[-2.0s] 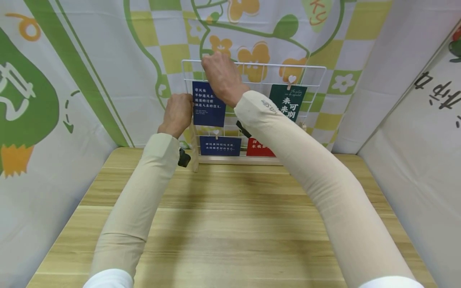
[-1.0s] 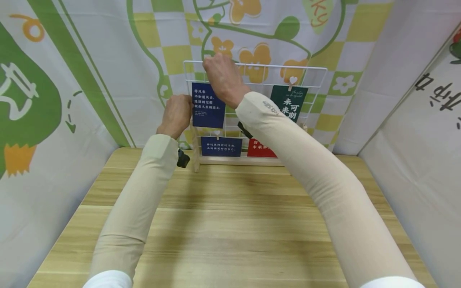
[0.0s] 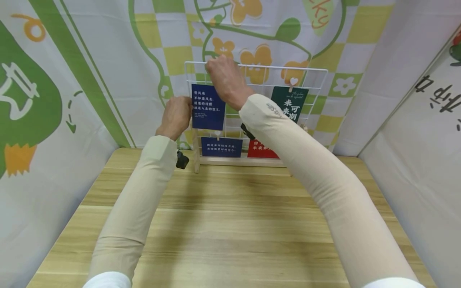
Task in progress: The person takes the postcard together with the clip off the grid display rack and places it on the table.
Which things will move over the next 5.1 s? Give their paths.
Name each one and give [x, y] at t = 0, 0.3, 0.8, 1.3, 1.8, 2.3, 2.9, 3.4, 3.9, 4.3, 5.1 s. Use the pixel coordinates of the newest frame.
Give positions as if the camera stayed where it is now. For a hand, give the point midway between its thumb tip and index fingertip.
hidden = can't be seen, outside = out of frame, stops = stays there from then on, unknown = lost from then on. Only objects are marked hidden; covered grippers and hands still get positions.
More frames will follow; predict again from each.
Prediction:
right hand: [209, 73] [209, 73] [212, 75] [213, 75] [212, 76] [215, 77] [217, 77] [217, 77] [215, 78] [216, 79] [219, 81]

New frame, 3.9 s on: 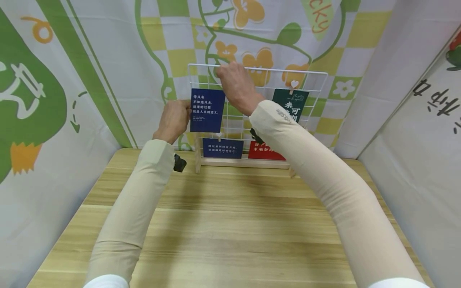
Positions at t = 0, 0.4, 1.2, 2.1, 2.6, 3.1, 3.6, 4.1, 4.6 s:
right hand: [218, 80] [219, 81] [222, 83] [226, 84] [231, 84] [234, 86] [233, 85] [237, 86] [247, 90]

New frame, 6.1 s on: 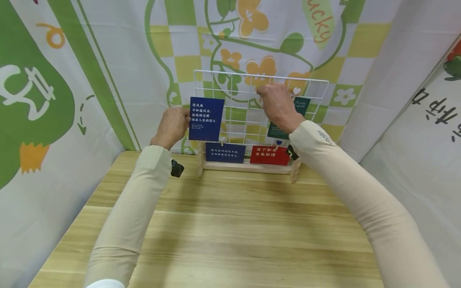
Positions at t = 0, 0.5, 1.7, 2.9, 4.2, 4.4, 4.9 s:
right hand: [255, 96] [256, 96] [265, 103] [273, 104] [278, 105] stops

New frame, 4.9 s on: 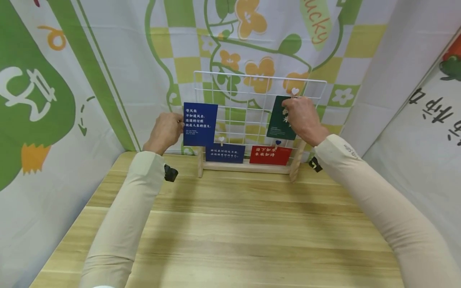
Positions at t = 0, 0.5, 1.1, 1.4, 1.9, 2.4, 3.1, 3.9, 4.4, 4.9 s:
tall dark blue postcard: [200, 125] [199, 125] [199, 126] [198, 126] [197, 126] [196, 127] [194, 128] [193, 130] stops
small wooden clip: hidden hidden hidden hidden hidden hidden [299, 108] [306, 112] [308, 114] [310, 116]
left hand: [179, 126] [178, 127] [178, 127] [177, 128] [176, 128] [175, 129] [173, 130] [172, 131] stops
right hand: [278, 106] [280, 106] [283, 107] [286, 107] [288, 108] [291, 110] [296, 112] [301, 116] [303, 117] [305, 118]

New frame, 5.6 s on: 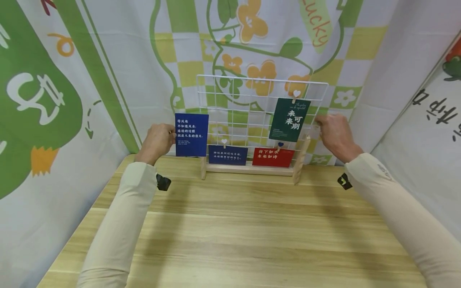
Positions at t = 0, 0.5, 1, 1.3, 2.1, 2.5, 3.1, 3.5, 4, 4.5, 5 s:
tall dark blue postcard: [192, 135] [191, 136] [190, 137] [188, 138] [186, 141] [185, 143] [182, 146] [182, 146] [179, 149] [178, 150] [175, 153]
small wooden clip: [317, 120] [318, 122] [321, 123] [322, 124] [324, 128] [325, 129] [327, 131] [328, 133] [330, 135] [331, 138] [331, 140]
left hand: [171, 137] [170, 138] [169, 139] [167, 140] [165, 143] [163, 145] [161, 147] [160, 148] [159, 151] [157, 153] [154, 155]
right hand: [311, 121] [313, 123] [314, 124] [315, 125] [317, 128] [319, 130] [320, 132] [322, 134] [324, 136] [325, 138] [324, 140]

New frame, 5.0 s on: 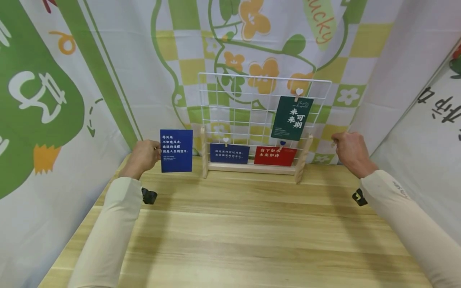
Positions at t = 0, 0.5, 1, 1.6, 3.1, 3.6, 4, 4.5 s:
tall dark blue postcard: [176, 151] [175, 152] [175, 153] [175, 154] [174, 158] [171, 161] stops
small wooden clip: [333, 139] [334, 140] [334, 141] [335, 143] [337, 146] stops
left hand: [155, 154] [155, 155] [155, 156] [155, 156] [153, 161] [150, 163] stops
right hand: [327, 138] [328, 139] [328, 140] [329, 142] [330, 145] stops

